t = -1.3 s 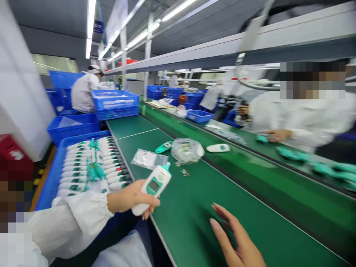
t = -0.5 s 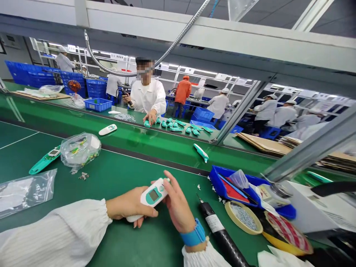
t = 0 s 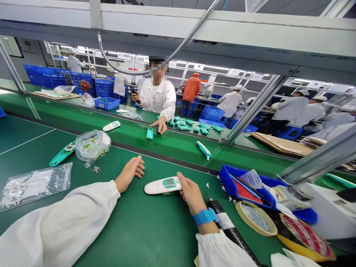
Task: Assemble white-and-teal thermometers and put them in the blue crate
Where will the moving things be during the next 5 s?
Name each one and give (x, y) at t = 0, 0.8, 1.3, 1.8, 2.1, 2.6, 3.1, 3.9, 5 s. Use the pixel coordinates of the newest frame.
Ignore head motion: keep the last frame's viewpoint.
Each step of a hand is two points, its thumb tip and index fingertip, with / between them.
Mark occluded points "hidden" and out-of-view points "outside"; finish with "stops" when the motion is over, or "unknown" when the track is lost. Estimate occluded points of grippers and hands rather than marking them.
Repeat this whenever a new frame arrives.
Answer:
teal thermometer body with circuit board: (164, 186) (188, 174) (170, 179) (163, 185) (160, 191) (166, 211) (169, 206) (169, 212) (166, 206)
black electric screwdriver: (233, 231) (233, 231) (233, 231) (233, 231) (233, 231) outside outside (261, 223) (289, 250)
left hand: (141, 154)/(144, 163) (168, 193)/(170, 192) (118, 154)/(118, 152) (116, 154)/(117, 152) (150, 178)/(150, 166) (179, 207)/(178, 207) (170, 191)/(181, 205) (168, 192)/(180, 212) (176, 202)/(176, 208)
right hand: (179, 170)/(181, 184) (195, 172)/(192, 183) (184, 171)/(182, 182) (180, 172)/(178, 186) (178, 176)/(175, 186) (280, 265)/(241, 239) unknown

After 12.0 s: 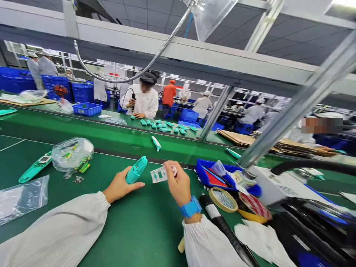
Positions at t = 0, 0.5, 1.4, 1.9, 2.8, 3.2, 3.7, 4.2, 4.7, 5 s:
teal thermometer body with circuit board: (136, 171) (131, 194) (141, 198) (137, 198) (134, 203) (145, 230) stops
white thermometer front cover: (162, 174) (148, 195) stops
wooden pick tool: (181, 245) (181, 245) (181, 245) (181, 245) (181, 245) (186, 246) (205, 258) (194, 257) (192, 254) (189, 251)
left hand: (144, 184)/(140, 172) (137, 176)/(135, 164) (143, 176)/(149, 180) (143, 179)/(148, 181) (147, 200)/(149, 197) (153, 239)/(155, 235) stops
right hand: (166, 166)/(162, 166) (155, 202)/(144, 192) (135, 203)/(134, 196) (149, 188)/(148, 189) (169, 198)/(164, 195) (195, 236)/(192, 244) (192, 246)/(183, 247) (180, 247)/(174, 251) (177, 248)/(171, 255) (176, 244)/(170, 252)

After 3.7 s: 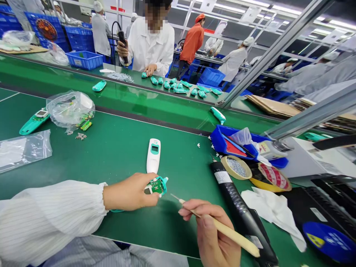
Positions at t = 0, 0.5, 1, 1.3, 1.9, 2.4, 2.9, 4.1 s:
teal thermometer body with circuit board: (150, 190) (153, 189) (153, 189) (153, 189) (147, 179) (94, 150) (105, 150) (105, 150)
white thermometer front cover: (154, 156) (154, 156) (154, 156) (154, 156) (154, 156) (154, 156) (154, 149) (154, 147)
wooden pick tool: (220, 226) (205, 222) (204, 221) (203, 220) (230, 220) (196, 161) (210, 172) (210, 172)
left hand: (158, 196)/(159, 193) (158, 196)/(159, 193) (159, 196)/(159, 193) (158, 196)/(159, 195) (152, 186)/(156, 182) (136, 144)/(134, 130) (150, 160)/(151, 136) (154, 149)/(157, 137)
right hand: (204, 212)/(192, 210) (189, 209)/(181, 211) (185, 209)/(177, 215) (184, 206)/(176, 211) (198, 202)/(189, 207) (192, 162)/(194, 158) (168, 145)/(165, 140) (172, 143)/(172, 140)

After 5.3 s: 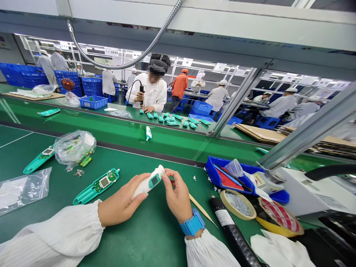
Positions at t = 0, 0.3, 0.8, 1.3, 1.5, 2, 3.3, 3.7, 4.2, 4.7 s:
white thermometer front cover: (149, 183) (153, 183) (150, 214) (150, 207) (149, 204) (144, 205) (144, 200) (148, 198) (147, 201) (146, 212)
left hand: (145, 192)/(150, 173) (147, 190)/(149, 173) (153, 224)/(150, 194) unknown
right hand: (165, 176)/(163, 176) (174, 183)/(170, 185) outside outside/(274, 266) (191, 200)/(181, 186) (163, 189)/(157, 188) (153, 197)/(151, 192) (153, 196)/(154, 195) (162, 187)/(161, 183) (139, 203)/(131, 201)

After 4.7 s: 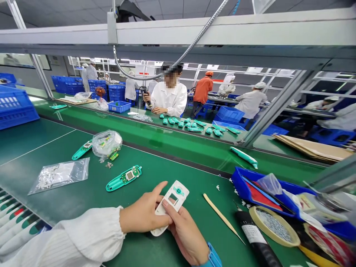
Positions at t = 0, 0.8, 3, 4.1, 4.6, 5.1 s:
teal thermometer body with circuit board: (124, 179) (162, 191) outside (180, 186) (182, 201) (176, 203)
white thermometer front cover: (170, 207) outside hidden hidden hidden hidden
left hand: (171, 218)/(169, 182) (170, 195)/(166, 195) (271, 263)/outside (180, 198)/(182, 178) (186, 214)/(186, 194) (186, 201)/(183, 204)
right hand: (163, 199)/(155, 197) outside unknown

